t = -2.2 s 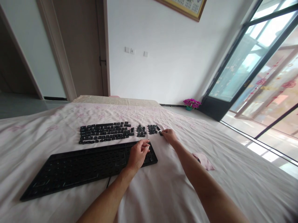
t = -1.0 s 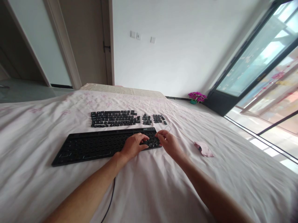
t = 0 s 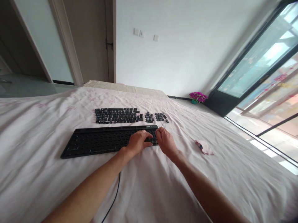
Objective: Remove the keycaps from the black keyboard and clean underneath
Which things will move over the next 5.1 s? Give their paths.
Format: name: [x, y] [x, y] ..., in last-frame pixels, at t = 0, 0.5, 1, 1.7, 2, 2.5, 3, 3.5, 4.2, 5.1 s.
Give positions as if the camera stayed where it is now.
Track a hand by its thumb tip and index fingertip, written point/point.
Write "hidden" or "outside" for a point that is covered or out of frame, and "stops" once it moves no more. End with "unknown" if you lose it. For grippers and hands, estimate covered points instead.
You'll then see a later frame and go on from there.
wire keycap puller: [162, 127] [162, 128] hidden hidden hidden hidden hidden [169, 128] [168, 139] [167, 131]
left hand: [152, 145]/[153, 139] [158, 141]/[155, 141] [157, 139]/[155, 143] [154, 139]/[154, 136] [153, 138]/[152, 130] [152, 137]/[150, 126] [151, 136]/[153, 131] [151, 136]/[154, 133] [152, 139]/[155, 136] [163, 141]/[158, 141]

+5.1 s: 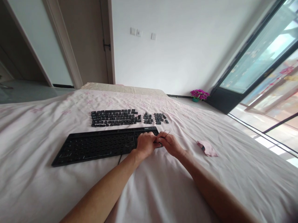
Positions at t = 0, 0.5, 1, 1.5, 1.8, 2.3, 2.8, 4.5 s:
wire keycap puller: [165, 133] hidden hidden hidden hidden [170, 143] stops
small black keycap: hidden hidden hidden hidden hidden [164, 134] [166, 132] [168, 128]
left hand: [161, 143]/[156, 144] [159, 140]/[156, 141] [151, 131]/[153, 129] [143, 123]/[145, 120] [104, 116]/[105, 112] [74, 129]/[74, 126] [75, 130]/[75, 128] unknown
right hand: [158, 139]/[157, 142] [159, 136]/[157, 140] [166, 135]/[168, 138] [156, 142]/[155, 141] [158, 144]/[156, 142] [164, 135]/[163, 133] [168, 134]/[165, 132] [169, 130]/[166, 129]

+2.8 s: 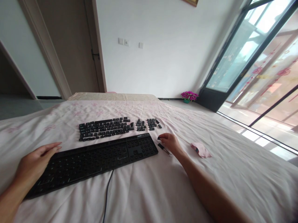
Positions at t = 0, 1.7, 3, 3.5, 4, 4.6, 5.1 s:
small pink cloth: [201, 150] [201, 150] [201, 150] [201, 150] [181, 148] [47, 181] [62, 162]
small black keycap: [159, 138] [160, 134] [157, 128] stops
right hand: [161, 140]/[159, 137] [161, 136]/[159, 135] [159, 129]/[157, 127] [188, 141]/[188, 137] [177, 137]/[174, 139] [72, 171]/[58, 181] [84, 151]/[82, 155]

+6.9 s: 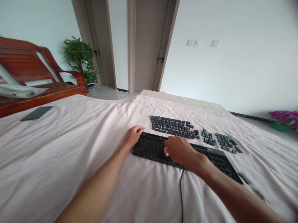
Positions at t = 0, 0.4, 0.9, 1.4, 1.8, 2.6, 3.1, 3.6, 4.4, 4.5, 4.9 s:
small pink cloth: [166, 151] [140, 148] [149, 147] [170, 160] [138, 152] [154, 159] [176, 147] [187, 148] [199, 166] [206, 152] [226, 150]
left hand: [141, 131]/[145, 129] [141, 131]/[145, 129] [141, 131]/[146, 130] [141, 131]/[146, 130] [141, 132]/[146, 130] [142, 132]/[146, 131] [143, 132]/[146, 131] [142, 132]/[145, 131] [143, 131]/[142, 133] [143, 131]/[140, 134] [144, 126]/[142, 126]
right hand: [167, 149]/[166, 151] [142, 147]/[142, 148] [152, 145]/[150, 147] [171, 156]/[173, 160] [143, 149]/[142, 152] [154, 157]/[155, 161] [177, 144]/[177, 147] [185, 149]/[186, 151] [196, 161]/[195, 163] [207, 153]/[203, 154] [226, 152]/[222, 149]

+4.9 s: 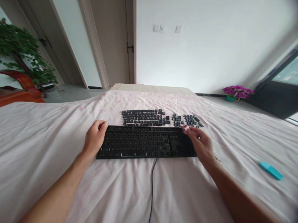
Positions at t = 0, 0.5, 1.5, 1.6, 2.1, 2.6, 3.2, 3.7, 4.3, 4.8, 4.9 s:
small pink cloth: [185, 129] [185, 129] [170, 140] [171, 140] [171, 132] [158, 141] [158, 146] [171, 137] [178, 139] [185, 139] [190, 139]
left hand: [107, 124]/[106, 125] [106, 123]/[107, 124] [110, 131]/[110, 134] [110, 131]/[111, 134] [121, 128]/[122, 128] [155, 137]/[152, 135] [149, 140]/[155, 148] [105, 127]/[109, 127] [105, 131]/[108, 130] [114, 133]/[115, 133] [113, 133]/[115, 133]
right hand: [187, 130]/[185, 128] [186, 131]/[184, 129] [176, 138]/[172, 141] [175, 137]/[172, 143] [181, 134]/[172, 131] [163, 135]/[160, 127] [159, 143]/[157, 142] [177, 137]/[171, 137] [180, 138]/[179, 142] [189, 138]/[186, 141] [191, 137]/[190, 141]

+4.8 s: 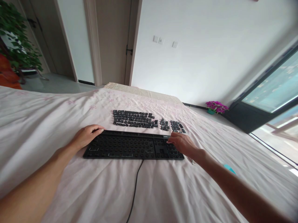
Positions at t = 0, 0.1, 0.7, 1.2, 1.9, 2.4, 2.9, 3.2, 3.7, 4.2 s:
small pink cloth: [169, 142] [172, 142] [161, 135] [163, 141] [168, 145] [168, 148] [172, 151] [180, 153] [173, 138] [162, 140]
right hand: [172, 141]/[169, 144] [174, 140]/[172, 144] [166, 134]/[161, 137] [169, 140]/[164, 142] [174, 144]/[169, 147] [176, 147]/[170, 150] [178, 150]/[173, 153] [184, 152]/[179, 155] [176, 139]/[174, 141] [166, 140]/[162, 141]

